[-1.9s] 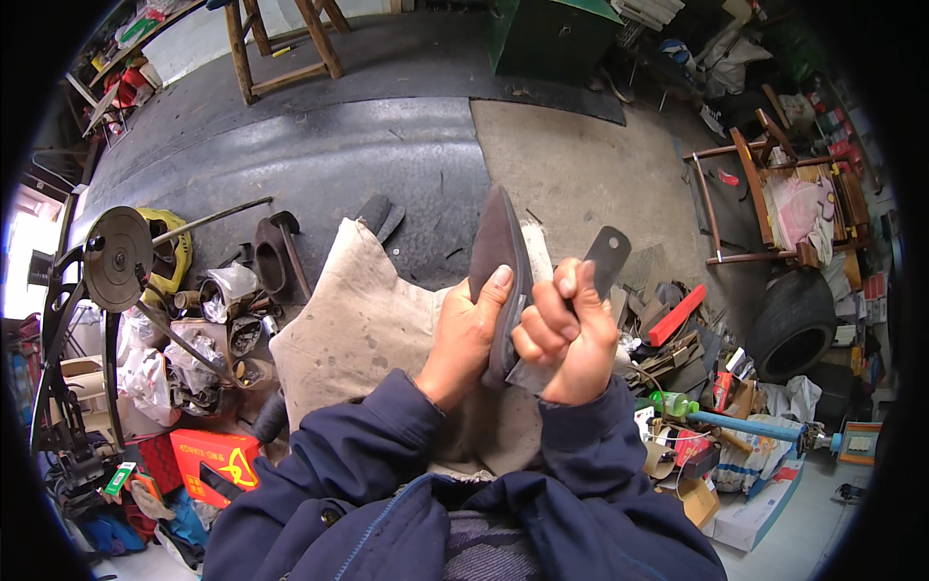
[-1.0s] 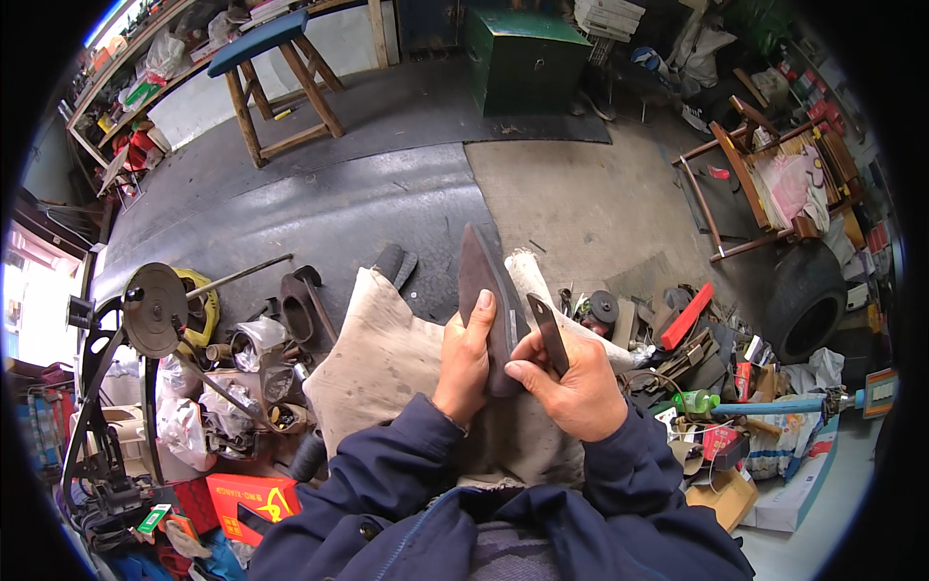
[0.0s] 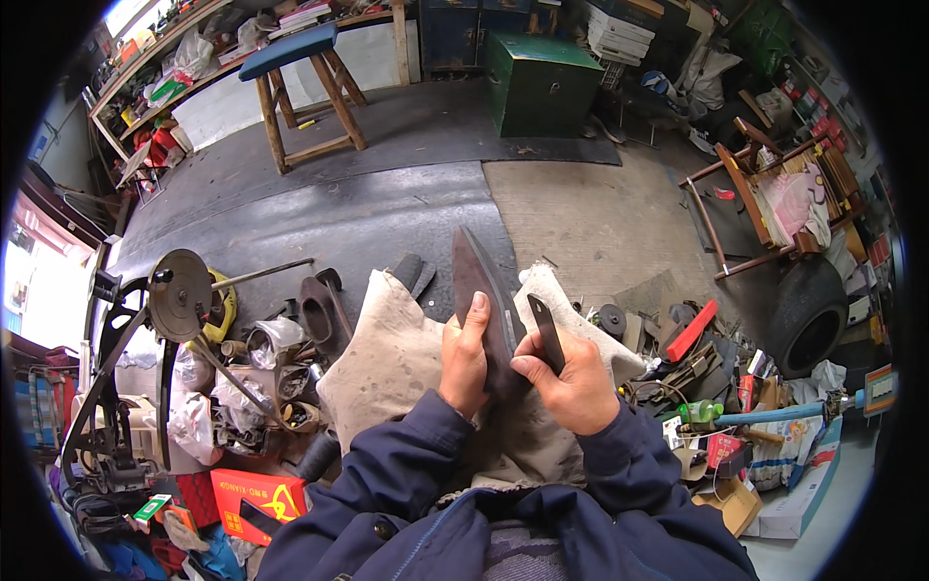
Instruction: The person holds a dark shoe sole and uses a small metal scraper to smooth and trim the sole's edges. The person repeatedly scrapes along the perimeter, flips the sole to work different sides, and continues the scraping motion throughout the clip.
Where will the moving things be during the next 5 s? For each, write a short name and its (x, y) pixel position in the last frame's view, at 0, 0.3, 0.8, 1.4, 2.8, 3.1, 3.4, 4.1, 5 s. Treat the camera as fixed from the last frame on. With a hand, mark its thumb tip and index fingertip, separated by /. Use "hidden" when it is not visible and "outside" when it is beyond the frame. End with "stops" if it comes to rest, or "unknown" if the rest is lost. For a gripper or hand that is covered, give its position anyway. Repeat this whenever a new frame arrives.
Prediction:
dark brown shoe with black sole: (485, 305) (479, 304) (471, 313) (464, 303) (494, 324) (464, 318) (468, 331) (479, 321) (479, 323)
flat metal scraper blade: (549, 336) (546, 336) (531, 345) (543, 335) (610, 361) (662, 333) (597, 290) (610, 282) (612, 280)
left hand: (479, 294)/(507, 302) (475, 294)/(502, 302) (451, 292)/(484, 295) (415, 297)/(466, 295) (477, 336)/(500, 309) (458, 322)/(463, 299) (481, 334)/(491, 319) (495, 332)/(494, 303) (497, 333)/(491, 305)
right hand: (519, 361)/(523, 352) (517, 361)/(520, 344) (509, 372)/(515, 367) (506, 362)/(509, 356) (576, 382)/(588, 332) (679, 306)/(630, 291) (641, 249)/(596, 230) (652, 249)/(619, 230) (647, 247)/(616, 251)

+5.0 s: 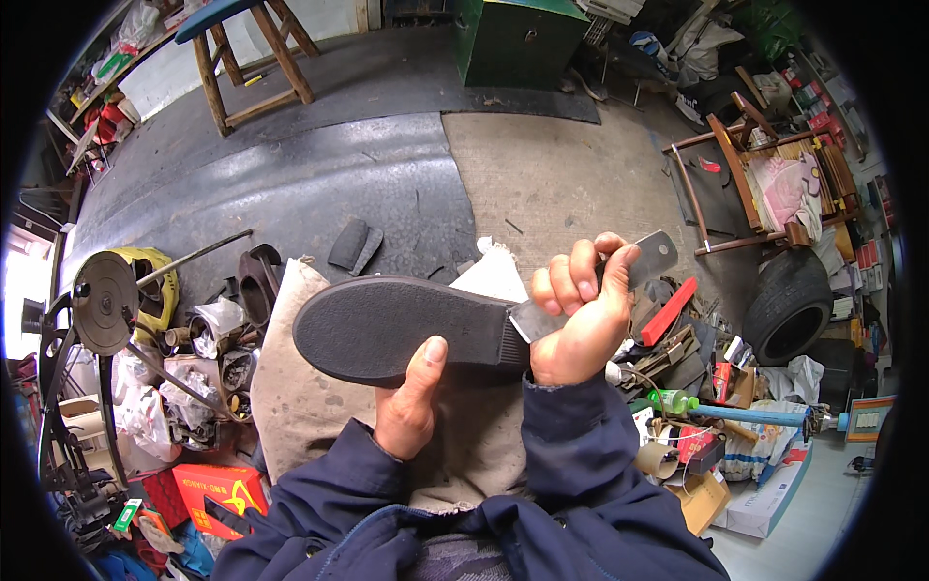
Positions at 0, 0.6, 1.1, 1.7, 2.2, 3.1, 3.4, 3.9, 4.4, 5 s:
dark brown shoe with black sole: (415, 333) (414, 334) (415, 335) (417, 325) (417, 327) (418, 316) (424, 317) (432, 314) (413, 304) (416, 318)
flat metal scraper blade: (594, 286) (590, 284) (587, 289) (587, 282) (591, 302) (575, 303) (588, 302) (606, 287) (519, 313) (579, 298)
left hand: (437, 348)/(431, 305) (436, 348)/(428, 304) (439, 346)/(435, 309) (451, 334)/(451, 305) (452, 341)/(452, 311) (450, 325)/(459, 302) (451, 328)/(454, 303) (446, 319)/(448, 297) (432, 309)/(445, 293) (372, 308)/(410, 284)
right hand: (645, 245)/(603, 247) (628, 238)/(594, 249) (652, 244)/(611, 224) (641, 232)/(604, 240) (643, 257)/(606, 271) (615, 260)/(576, 287) (641, 258)/(606, 275) (591, 262)/(571, 262) (508, 335)/(511, 308) (536, 324)/(538, 298)

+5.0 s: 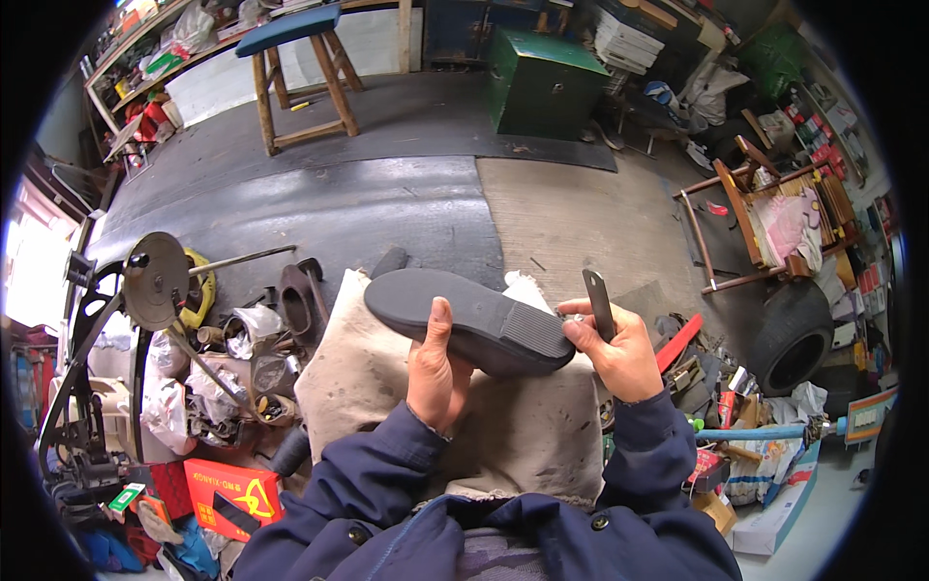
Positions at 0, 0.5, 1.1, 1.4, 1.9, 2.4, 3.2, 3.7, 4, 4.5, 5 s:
dark brown shoe with black sole: (467, 321) (449, 311) (463, 318) (469, 330) (462, 321) (433, 300) (381, 253) (389, 264) stops
dark brown shoe with black sole: (296, 301) (296, 301) (296, 301) (296, 301) (296, 301) (296, 301) (296, 301) (296, 301) (297, 303) (293, 256) (511, 314)
flat metal scraper blade: (599, 306) (599, 307) (575, 332) (570, 330) (561, 331) (592, 323) (594, 307) (609, 309) (601, 309) (576, 303) (569, 373)
left hand: (441, 303)/(467, 291) (451, 319)/(462, 290) (439, 296)/(468, 292) (441, 296)/(476, 298) (449, 304)/(468, 298) (432, 293)/(445, 293) (385, 281)/(379, 274) (310, 317)/(295, 306) (315, 333)/(301, 326) (274, 282)/(278, 262) (501, 383)/(509, 346)
right hand: (566, 325)/(567, 308) (559, 330)/(562, 309) (533, 369)/(533, 335) (525, 359)/(523, 340) (521, 359)/(518, 338) (588, 295)/(548, 309) (612, 279)/(583, 276) (629, 278)/(599, 276) (625, 277)/(592, 273) (586, 264)/(553, 264) (534, 412)/(534, 347)

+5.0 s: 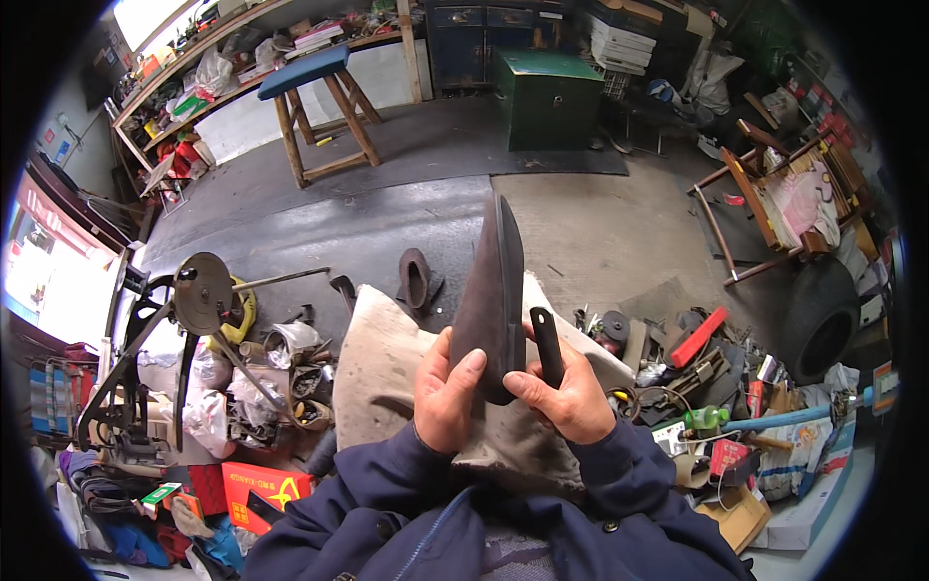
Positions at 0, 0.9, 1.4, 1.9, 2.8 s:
dark brown shoe with black sole: (491, 298) (493, 311) (497, 306) (507, 303) (512, 304)
flat metal scraper blade: (547, 347) (572, 354) (567, 284) stops
left hand: (478, 352)/(488, 324) (499, 307)/(513, 316) (493, 309)/(513, 309) (501, 305)/(523, 309) (501, 302)/(525, 311)
right hand: (511, 380)/(518, 328) (566, 334)/(539, 333) (595, 243)/(562, 233) (599, 240)/(568, 230) (591, 242)/(561, 236)

